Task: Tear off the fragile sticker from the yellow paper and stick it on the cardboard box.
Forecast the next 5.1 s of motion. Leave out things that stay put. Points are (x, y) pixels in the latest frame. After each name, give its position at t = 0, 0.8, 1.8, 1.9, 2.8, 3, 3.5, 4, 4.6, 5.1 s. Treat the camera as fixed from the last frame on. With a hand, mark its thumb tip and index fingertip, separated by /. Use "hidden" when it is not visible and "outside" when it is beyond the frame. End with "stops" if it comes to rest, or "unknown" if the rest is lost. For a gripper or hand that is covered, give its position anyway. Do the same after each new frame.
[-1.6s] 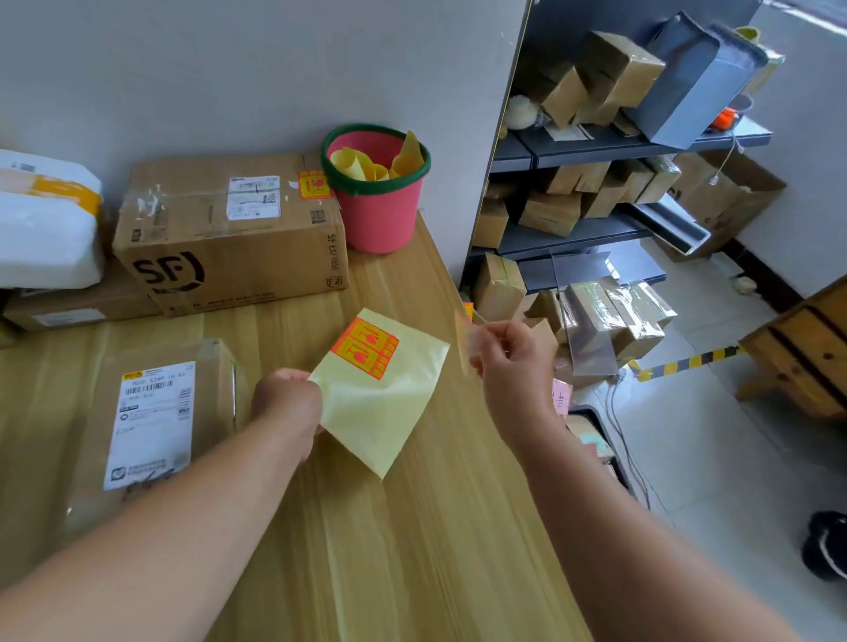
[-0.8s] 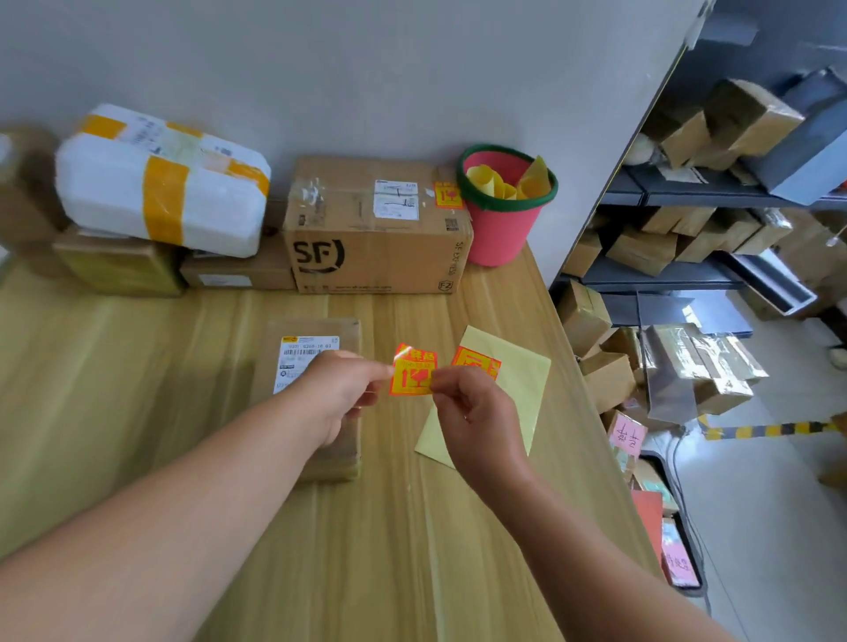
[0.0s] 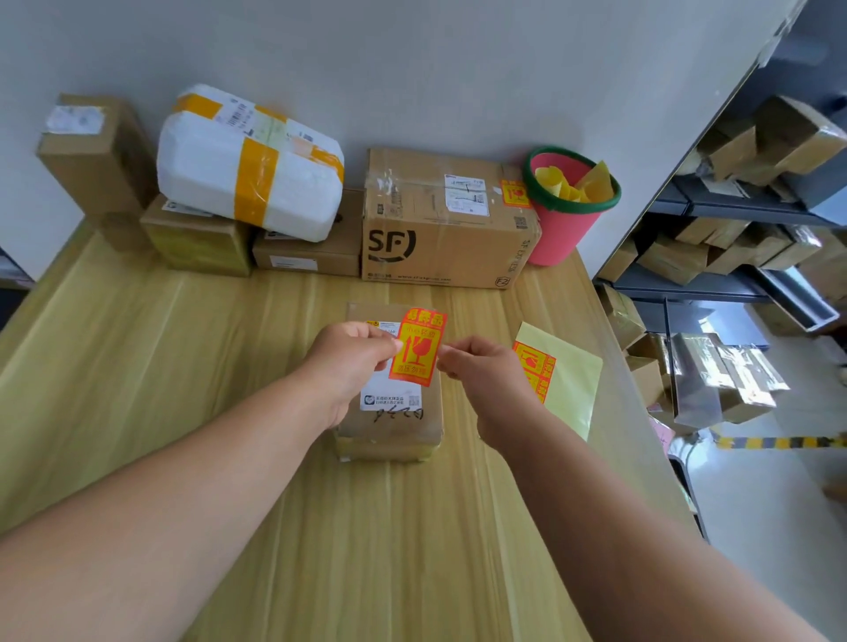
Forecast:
red and yellow fragile sticker: (418, 345) (446, 387) (359, 402) (358, 403) (360, 404) (363, 407) (363, 403) (358, 403) (349, 392) (445, 349)
small taped cardboard box: (390, 387) (392, 379) (385, 373) (385, 373) (385, 373) (385, 373) (385, 373) (385, 373) (382, 366) (467, 327)
left hand: (400, 343)/(395, 348) (376, 390)/(373, 362) (330, 407)/(337, 392) (334, 409)/(339, 392) (340, 408)/(345, 392) (346, 402)/(352, 397) (350, 424)/(341, 396) (363, 424)/(335, 355) (356, 423)/(348, 394) (454, 373)/(439, 341)
right hand: (438, 347)/(439, 358) (463, 392)/(465, 399) (378, 400)/(375, 408) (377, 401)/(375, 408) (384, 392)/(393, 391) (371, 401)/(368, 396) (363, 425)/(375, 402) (369, 420)/(408, 366) (384, 427)/(417, 400) (478, 381)/(504, 353)

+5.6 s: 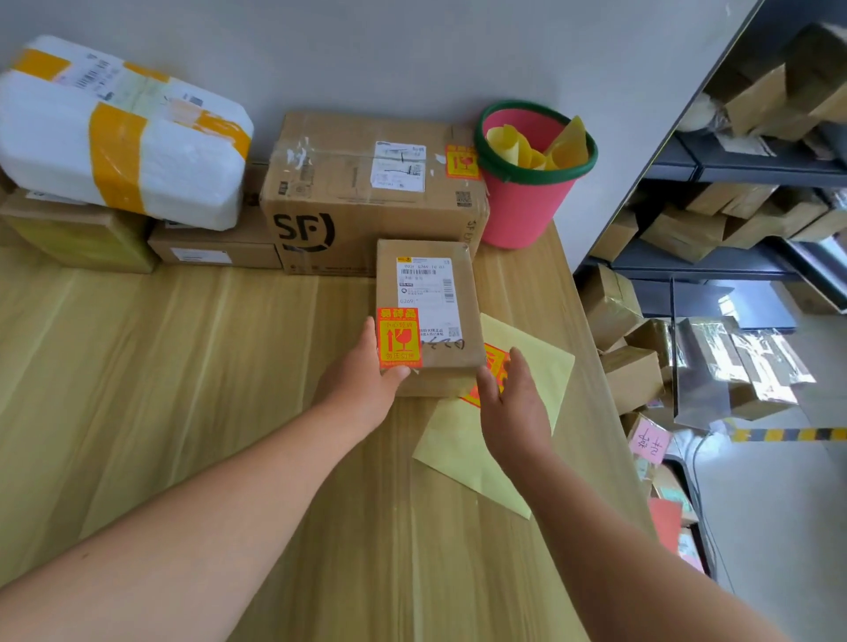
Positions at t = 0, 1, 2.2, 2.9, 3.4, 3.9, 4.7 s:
white foam box with orange tape: (126, 135) (126, 135) (109, 127) (125, 358) (188, 417) (176, 423) (186, 432)
left hand: (403, 361)/(372, 311) (326, 328)/(278, 254) (24, 117)/outside (16, 390)/outside (78, 454)/(61, 442) (61, 421)/outside (130, 420)/(111, 384)
right hand: (480, 365)/(507, 346) (392, 365)/(411, 317) (164, 153)/(193, 173) (164, 402)/(238, 360) (257, 465)/(295, 425) (236, 378)/(279, 348) (221, 437)/(279, 412)

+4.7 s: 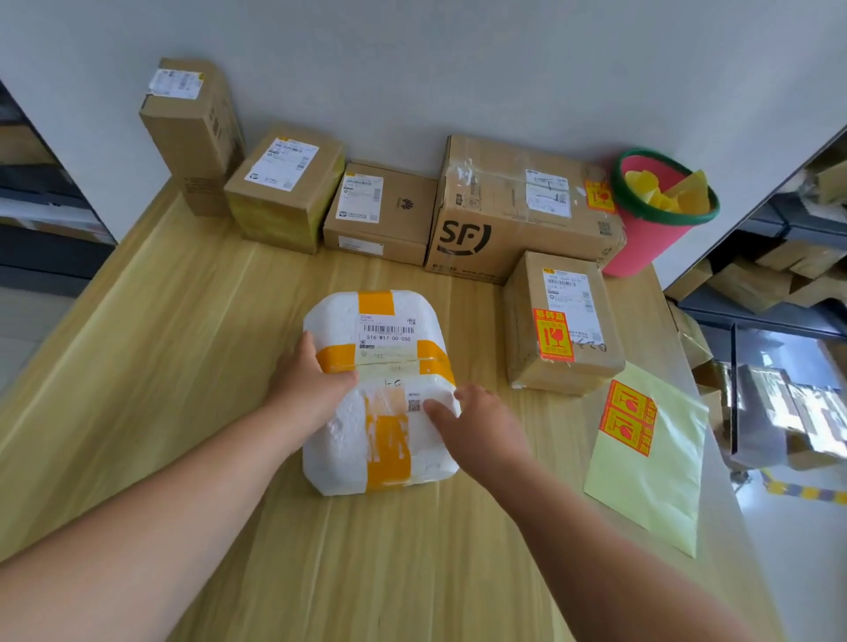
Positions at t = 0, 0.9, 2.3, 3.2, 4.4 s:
yellow backing paper: (648, 454) (648, 454) (678, 471) (660, 520) (613, 531)
red and yellow fragile sticker: (625, 430) (625, 430) (652, 431) (631, 419) (568, 396)
red and yellow fragile sticker: (633, 402) (633, 402) (666, 409) (641, 404) (585, 490)
left hand: (360, 370)/(330, 341) (647, 513)/(640, 459) (684, 454)/(693, 452) (672, 456)/(692, 455) (581, 397)/(583, 417)
right hand: (430, 395)/(456, 384) (692, 496)/(722, 490) (718, 455)/(717, 445) (693, 447)/(674, 441) (631, 442)/(634, 442)

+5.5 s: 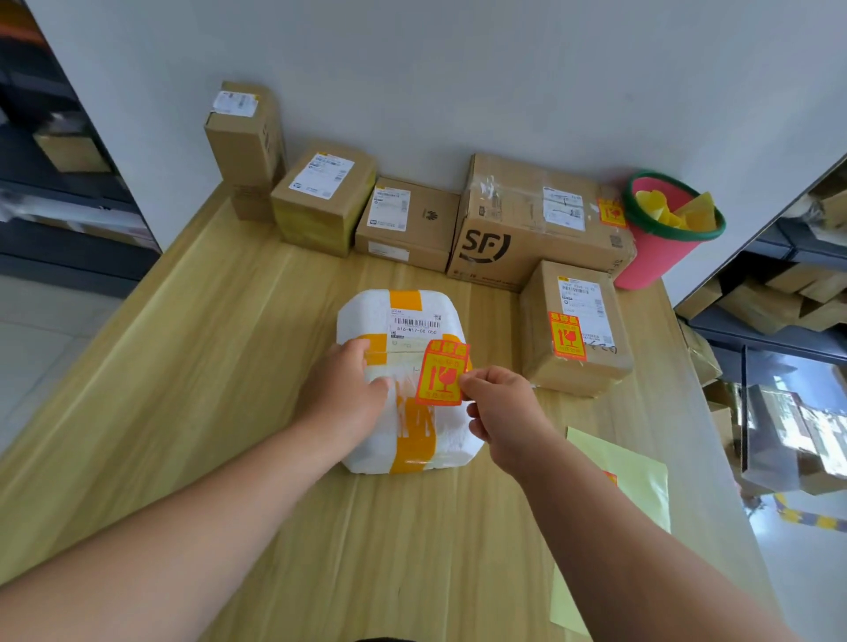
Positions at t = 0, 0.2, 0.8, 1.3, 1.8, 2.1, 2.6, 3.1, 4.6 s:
red and yellow fragile sticker: (443, 372) (425, 396) (414, 404) (414, 408) (413, 408) (418, 412) (417, 408) (413, 404) (762, 384)
white foam box with orange tape: (406, 377) (402, 378) (403, 376) (403, 376) (403, 376) (403, 376) (403, 376) (403, 376) (710, 354)
left hand: (386, 373)/(370, 338) (387, 410)/(384, 370) (388, 413)/(385, 370) (387, 411)/(385, 370) (383, 410)/(382, 370) (411, 407)/(406, 416) (404, 455)/(395, 403) (412, 416)/(364, 340) (728, 410)/(711, 327)
right hand: (461, 382)/(458, 388) (442, 402)/(443, 408) (435, 403)/(434, 411) (421, 406)/(430, 412) (426, 395)/(449, 382) (424, 401)/(418, 391) (420, 420)/(428, 388) (427, 412)/(470, 367) (782, 399)/(801, 376)

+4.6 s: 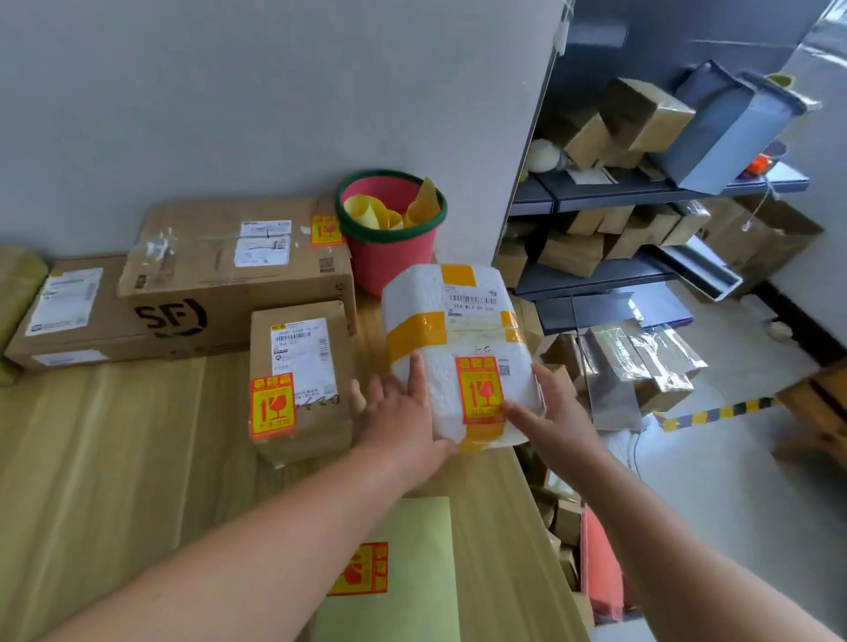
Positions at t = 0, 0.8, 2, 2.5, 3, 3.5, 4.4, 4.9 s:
red and yellow fragile sticker: (480, 388) (432, 379) stops
white foam box with orange tape: (458, 355) (422, 358) (429, 354) stops
flat Huawei cardboard box: (79, 311) (79, 311) (79, 311) (79, 311) (68, 356) (39, 438) (63, 640) (63, 640)
left hand: (455, 432)/(412, 342) (415, 407)/(393, 339) outside outside outside outside outside/(78, 620) (329, 637)/(313, 549)
right hand: (496, 402)/(523, 360) (451, 380)/(483, 346) (12, 386)/(49, 335) (62, 391)/(76, 331) (61, 399)/(96, 357) (59, 494)/(113, 453) outside/(274, 603) (407, 570)/(440, 510)

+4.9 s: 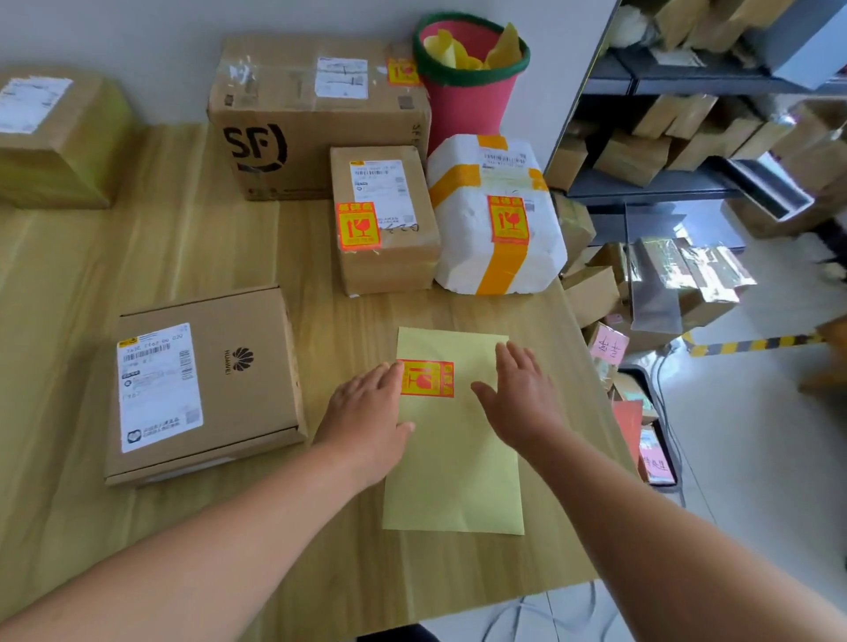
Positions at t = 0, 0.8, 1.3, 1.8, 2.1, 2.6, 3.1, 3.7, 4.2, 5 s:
yellow backing paper: (453, 430) (436, 421) (416, 407) (422, 405) (422, 437) (436, 470) (434, 413) (410, 412) stops
red and yellow fragile sticker: (425, 379) (412, 370) (388, 350) (406, 342) (400, 352) (427, 347) (454, 343) (397, 317) (223, 344) (227, 352)
left hand: (413, 408)/(398, 344) (401, 415)/(358, 375) (368, 375)/(371, 365) (379, 374)/(388, 372) (397, 370)/(401, 364) (409, 381)/(413, 379) (381, 385)/(389, 381) (338, 337)/(337, 346) (199, 351)/(193, 362) (157, 364)/(145, 327)
right hand: (475, 378)/(505, 337) (475, 370)/(463, 372) (469, 356)/(454, 363) (387, 363)/(384, 347) (396, 361)/(395, 354) (415, 363)/(408, 364) (487, 330)/(478, 345) (432, 342)/(419, 340) (258, 372)/(231, 363) (234, 353)/(235, 366)

